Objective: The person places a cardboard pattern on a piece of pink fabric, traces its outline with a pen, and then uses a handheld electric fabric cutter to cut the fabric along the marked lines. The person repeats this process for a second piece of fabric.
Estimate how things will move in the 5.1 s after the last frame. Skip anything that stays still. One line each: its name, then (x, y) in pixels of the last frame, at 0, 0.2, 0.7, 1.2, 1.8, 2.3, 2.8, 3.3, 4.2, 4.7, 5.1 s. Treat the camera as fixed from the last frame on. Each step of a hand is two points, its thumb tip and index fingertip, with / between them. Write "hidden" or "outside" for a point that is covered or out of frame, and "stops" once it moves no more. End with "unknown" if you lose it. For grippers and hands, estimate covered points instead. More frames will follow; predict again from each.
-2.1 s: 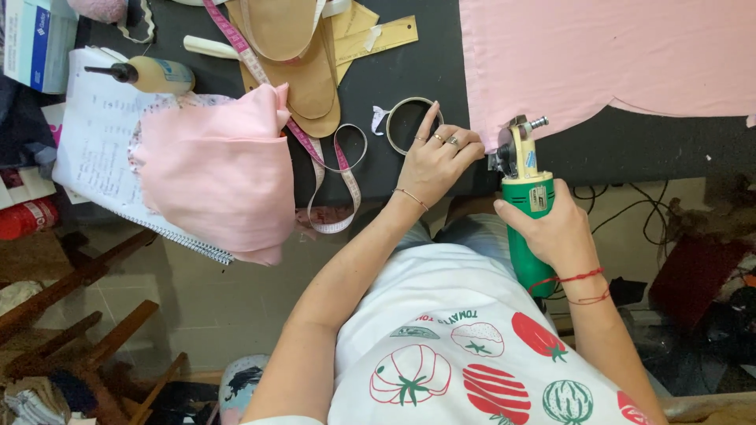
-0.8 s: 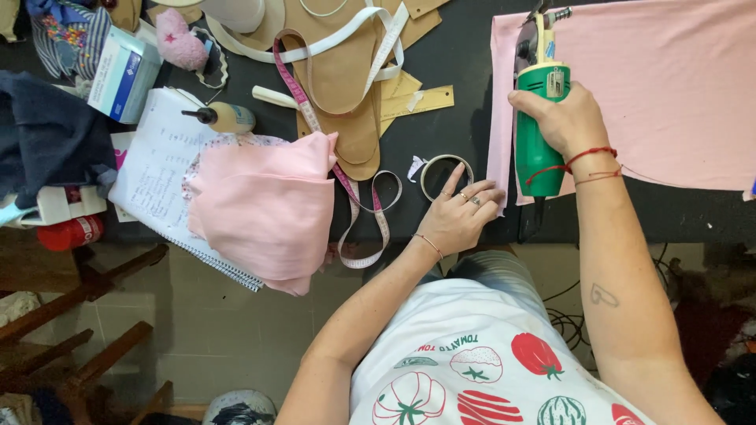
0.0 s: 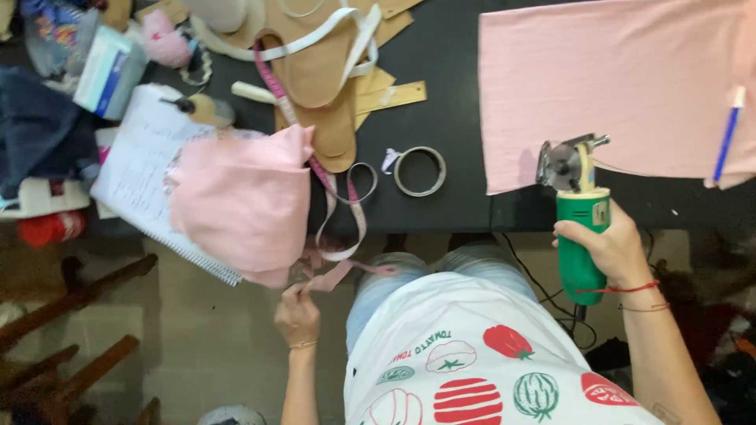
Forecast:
green electric fabric cutter: (581, 220) (604, 248) (606, 223) (606, 192) (631, 155) (634, 137) (645, 102) (657, 105) (714, 116) (732, 117) (754, 122)
large pink fabric sheet: (620, 92) (620, 92) (654, 107) (653, 91) (659, 77) (691, 49) stops
thin pink fabric strip: (337, 275) (304, 268) hidden hidden hidden hidden hidden hidden hidden hidden hidden
left hand: (302, 289)/(299, 288) (305, 273)/(297, 275) (533, 194)/(548, 168) (561, 151)/(558, 151) (564, 144)/(561, 144) (557, 55)/(569, 36) (549, 47)/(564, 18) (554, 35)/(556, 20) (552, 37)/(556, 20) (550, 39)/(553, 26) (562, 98)/(577, 65)
right hand: (557, 226)/(571, 211) (583, 249)/(595, 242) (579, 214)/(604, 221) (581, 171)/(601, 194) (610, 130)/(622, 162) (618, 109)/(624, 147) (634, 76)/(629, 113) (655, 88)/(641, 108) (705, 98)/(692, 113) (710, 108)/(700, 127) (730, 115)/(724, 134)

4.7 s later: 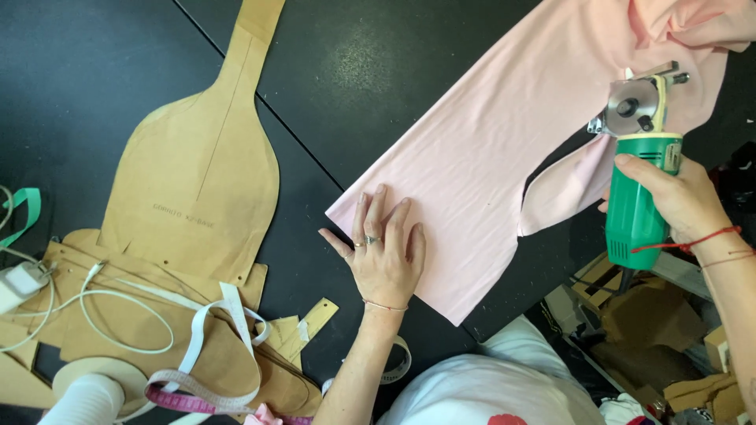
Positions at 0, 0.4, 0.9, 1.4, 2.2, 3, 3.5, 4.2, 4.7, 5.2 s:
green electric fabric cutter: (645, 159) (671, 158) (698, 141) (700, 117) (678, 59) (631, 75) (603, 122) (565, 151) (521, 139) (464, 161)
left hand: (413, 218)/(408, 207) (467, 262)/(459, 231) (518, 248)/(516, 237) (515, 249)/(513, 236) (516, 255)/(521, 250) (522, 256)/(523, 246) (524, 252)/(527, 244) (523, 249)/(523, 244) (524, 248)/(522, 245) (520, 252)/(516, 253)
right hand: (616, 159)/(616, 173) (642, 161)/(645, 174) (676, 154)/(668, 138) (678, 144)/(674, 117) (681, 101)/(660, 55) (647, 112)/(616, 71) (621, 162)/(601, 114) (565, 193)/(563, 139) (534, 180)/(523, 129) (490, 195)/(453, 149)

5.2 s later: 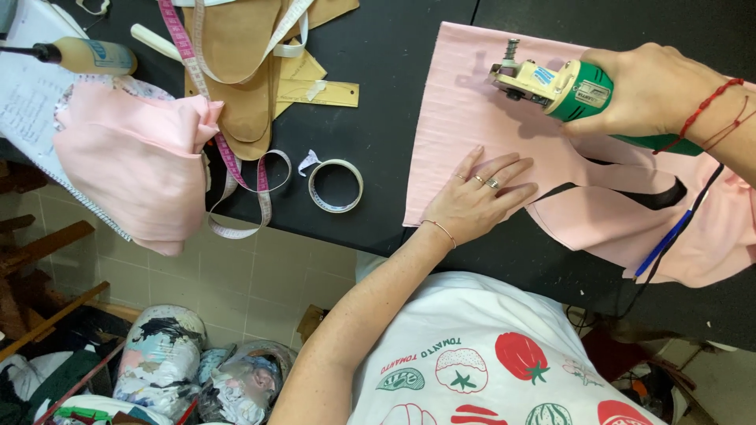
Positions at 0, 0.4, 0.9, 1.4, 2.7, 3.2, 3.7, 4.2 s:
green electric fabric cutter: (576, 91) (536, 78) (477, 86) (593, 268) (606, 194) (572, 207) (529, 212) (472, 207)
paddle-shaped pink fabric piece: hidden hidden hidden (490, 165) (485, 171) (482, 171) (479, 164) (476, 149)
left hand: (529, 195)/(530, 188) (524, 190)/(526, 186) (495, 206)/(517, 204) (423, 247)/(446, 239) (423, 254)/(442, 244) (419, 255)/(441, 246) (419, 258)/(440, 247) (427, 257)/(441, 251)
right hand: (565, 130)/(575, 81) (526, 118)/(539, 71) (483, 131)/(496, 75) (586, 304)/(583, 255) (610, 235)/(591, 183) (573, 248)/(567, 205) (525, 253)/(532, 212) (468, 248)/(482, 213)

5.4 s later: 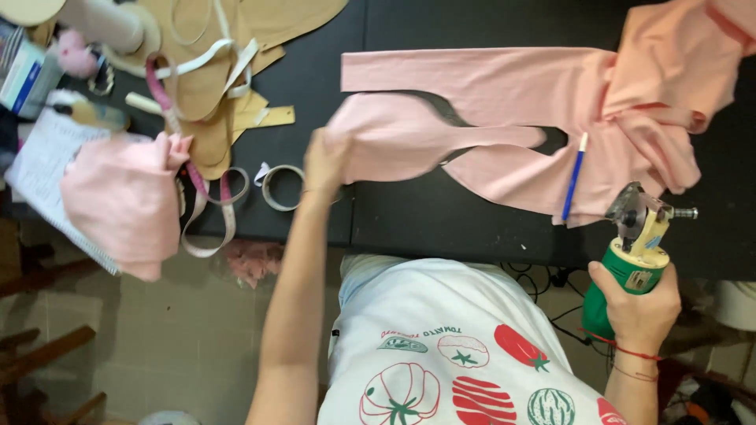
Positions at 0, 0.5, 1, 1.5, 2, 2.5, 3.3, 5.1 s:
green electric fabric cutter: (630, 266) (704, 245) (702, 288) (704, 273) (705, 259) (706, 244) stops
large pink fabric sheet: (614, 118) (614, 118) (614, 118) (614, 118) (614, 118) (614, 118) (586, 31) (555, 103)
blue and white pen: (574, 178) (574, 178) (574, 178) (574, 178) (574, 178) (574, 178) (730, 126) (697, 203)
paddle-shaped pink fabric piece: (402, 137) (394, 128) (387, 130) (236, 236) (85, 207) (126, 184) stops
left hand: (350, 137)/(336, 139) (401, 129)/(373, 95) (377, 142)/(354, 136) (148, 262)/(135, 233) (72, 267)/(50, 250) (290, 166)/(293, 149) outside/(323, 4) (388, 145)/(377, 144)
right hand: (599, 263)/(641, 260) (672, 234)/(703, 262) (590, 172)/(609, 131) (187, 220)/(188, 205) (63, 178)/(41, 183) (483, 159)/(497, 154) (720, 150)/(707, 134) (662, 209)/(672, 197)

